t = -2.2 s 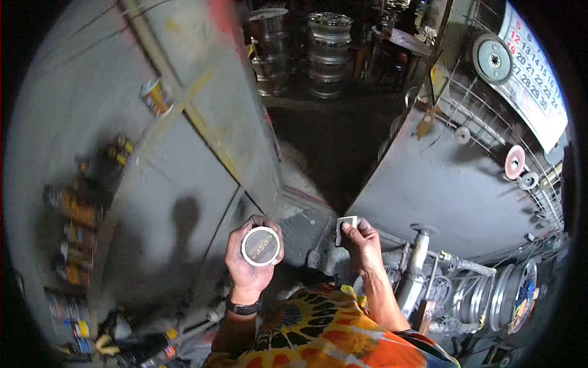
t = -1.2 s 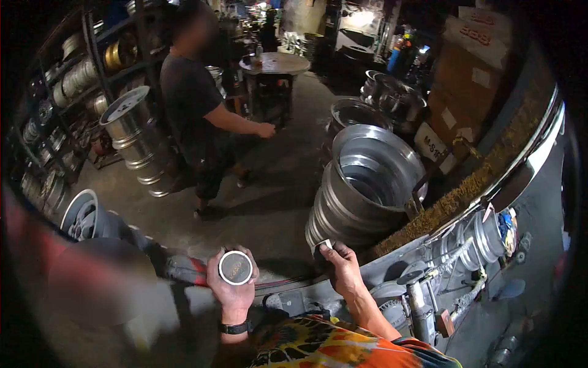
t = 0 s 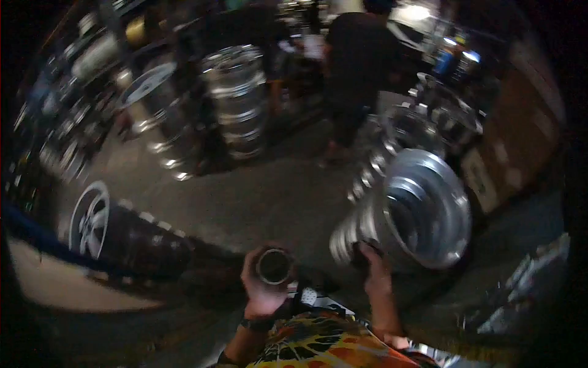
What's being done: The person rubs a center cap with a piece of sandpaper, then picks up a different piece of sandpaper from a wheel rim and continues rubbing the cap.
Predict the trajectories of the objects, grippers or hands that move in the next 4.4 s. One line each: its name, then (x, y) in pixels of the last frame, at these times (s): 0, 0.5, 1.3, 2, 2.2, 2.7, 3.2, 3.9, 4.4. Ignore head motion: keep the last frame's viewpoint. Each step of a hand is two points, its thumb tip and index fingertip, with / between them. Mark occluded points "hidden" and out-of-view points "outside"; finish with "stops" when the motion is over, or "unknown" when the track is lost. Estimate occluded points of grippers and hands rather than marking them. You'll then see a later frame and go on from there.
round metal center cap: (274, 266) (292, 250) (300, 265) (337, 317) (340, 324) outside outside outside outside
folded gray sandpaper piece: (364, 254) (359, 249) (371, 269) (364, 347) (369, 356) outside outside outside outside
left hand: (288, 261)/(279, 248) (296, 241)/(294, 228) (291, 245)/(311, 245) (328, 290)/(353, 303) (330, 300)/(359, 315) outside outside outside outside
right hand: (363, 244)/(365, 236) (368, 241)/(367, 236) (372, 264)/(368, 260) (367, 345)/(368, 343) (374, 352)/(372, 350) outside outside outside outside

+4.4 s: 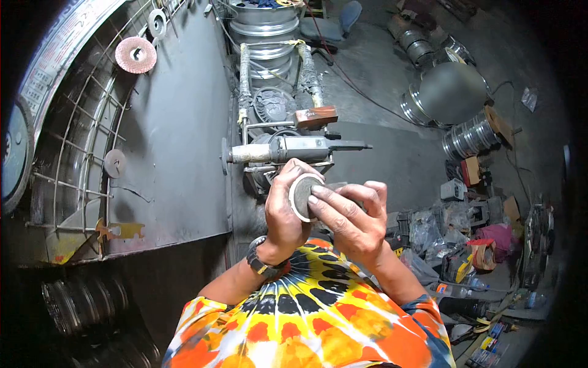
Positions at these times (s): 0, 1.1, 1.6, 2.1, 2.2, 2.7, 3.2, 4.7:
round metal center cap: (306, 196) (306, 203) (313, 214) (315, 212) (312, 214) (314, 215) (312, 217) (308, 215)
folded gray sandpaper piece: (331, 190) (323, 210) (336, 203) (335, 221) (342, 202) (334, 219) (338, 208) (334, 194)
left hand: (289, 167)/(312, 176) (290, 177)/(313, 189) (303, 185)/(324, 196) (300, 184)/(322, 194) (297, 184)/(321, 194) (298, 186)/(321, 197) (300, 186)/(324, 201) (296, 184)/(314, 197)
right hand: (326, 215)/(318, 197) (315, 243)/(304, 227) (328, 231)/(325, 215) (323, 255)/(317, 240) (332, 232)/(329, 214) (323, 252)/(319, 239) (328, 245)/(323, 229) (325, 228)/(321, 211)

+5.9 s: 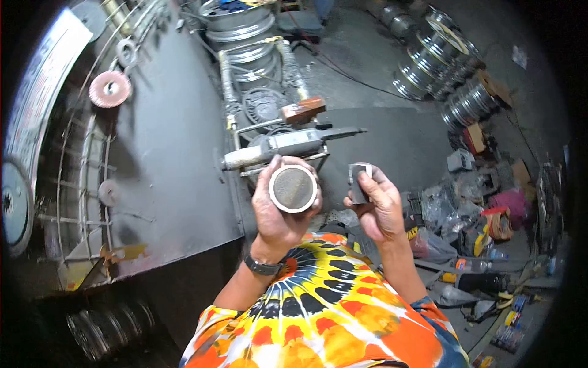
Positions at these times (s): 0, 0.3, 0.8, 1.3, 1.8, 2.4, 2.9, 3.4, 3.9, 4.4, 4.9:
round metal center cap: (293, 189) (340, 169) (434, 140) (452, 110) (443, 56) (413, 23) outside outside outside outside outside
folded gray sandpaper piece: (359, 183) (388, 173) (468, 153) (476, 137) (466, 89) (424, 31) outside outside outside outside outside
left hand: (270, 156)/(303, 164) (320, 142)/(354, 149) (424, 115)/(441, 131) (442, 93)/(456, 105) (433, 44)/(448, 54) (401, 13)/(413, 19) outside outside outside outside (245, 1)/outside
right hand: (363, 174)/(359, 165) (394, 163)/(390, 157) (469, 144)/(466, 145) (480, 127)/(475, 128) (468, 83)/(465, 85) (422, 26)/(419, 26) outside outside outside outside outside

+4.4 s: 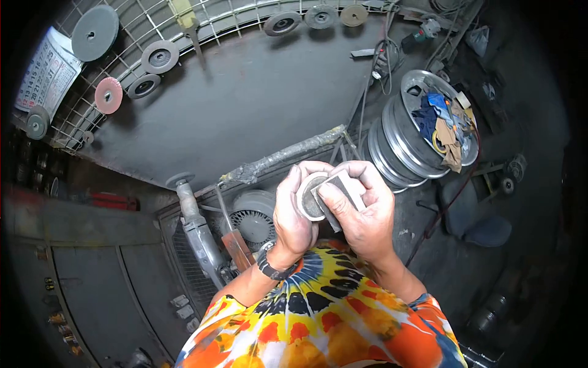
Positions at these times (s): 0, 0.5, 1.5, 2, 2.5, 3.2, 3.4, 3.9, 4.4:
round metal center cap: (312, 196) (299, 181) (304, 196) (297, 194) (296, 195) (301, 198) (302, 195) (297, 198) (295, 201)
folded gray sandpaper piece: (337, 197) (322, 176) (329, 192) (324, 197) stops
left hand: (289, 166)/(329, 167) (277, 154)/(312, 150) (292, 164)/(318, 172) (283, 164)/(309, 171) (283, 168)/(311, 172) (293, 171)/(318, 178) (291, 171)/(318, 177) (282, 171)/(311, 175) (281, 173)/(309, 179)
right hand: (325, 190)/(332, 172) (304, 169)/(315, 154) (311, 186)/(321, 175) (304, 189)/(317, 178) (302, 190)/(314, 179) (304, 193)/(318, 178) (307, 195)/(320, 181) (304, 189)/(316, 177) (304, 187)/(317, 178)

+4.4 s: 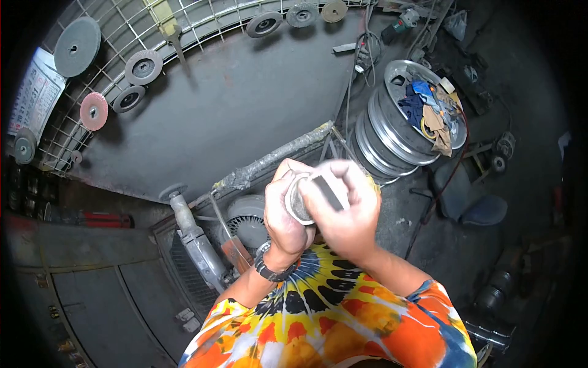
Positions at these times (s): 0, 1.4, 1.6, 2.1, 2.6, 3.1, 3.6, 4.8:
folded gray sandpaper piece: (327, 192) (321, 201) (321, 200) (321, 200) (320, 194) (325, 187) (320, 199) (318, 200)
right hand: (305, 185)/(317, 174) (300, 195)/(312, 186) (302, 188)/(314, 179) (302, 193)/(312, 184) (301, 191)/(310, 184) (306, 184)/(316, 177) (301, 188)/(311, 182) (300, 194)/(308, 188)

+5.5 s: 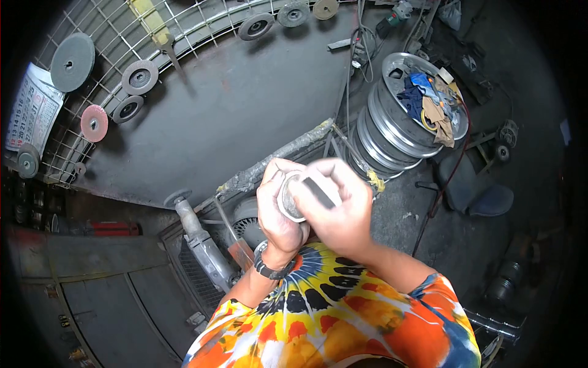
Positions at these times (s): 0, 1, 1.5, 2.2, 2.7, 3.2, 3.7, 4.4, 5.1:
folded gray sandpaper piece: (318, 190) (324, 185) (322, 198) (317, 211) (320, 203) (323, 187) (321, 187) (322, 190) (327, 186)
right hand: (298, 186)/(306, 178) (302, 182)/(314, 174) (303, 189)/(311, 181) (297, 202)/(308, 191) (302, 194)/(310, 186) (297, 189)/(310, 177) (298, 182)/(311, 174) (301, 183)/(309, 177) (304, 182)/(312, 175)

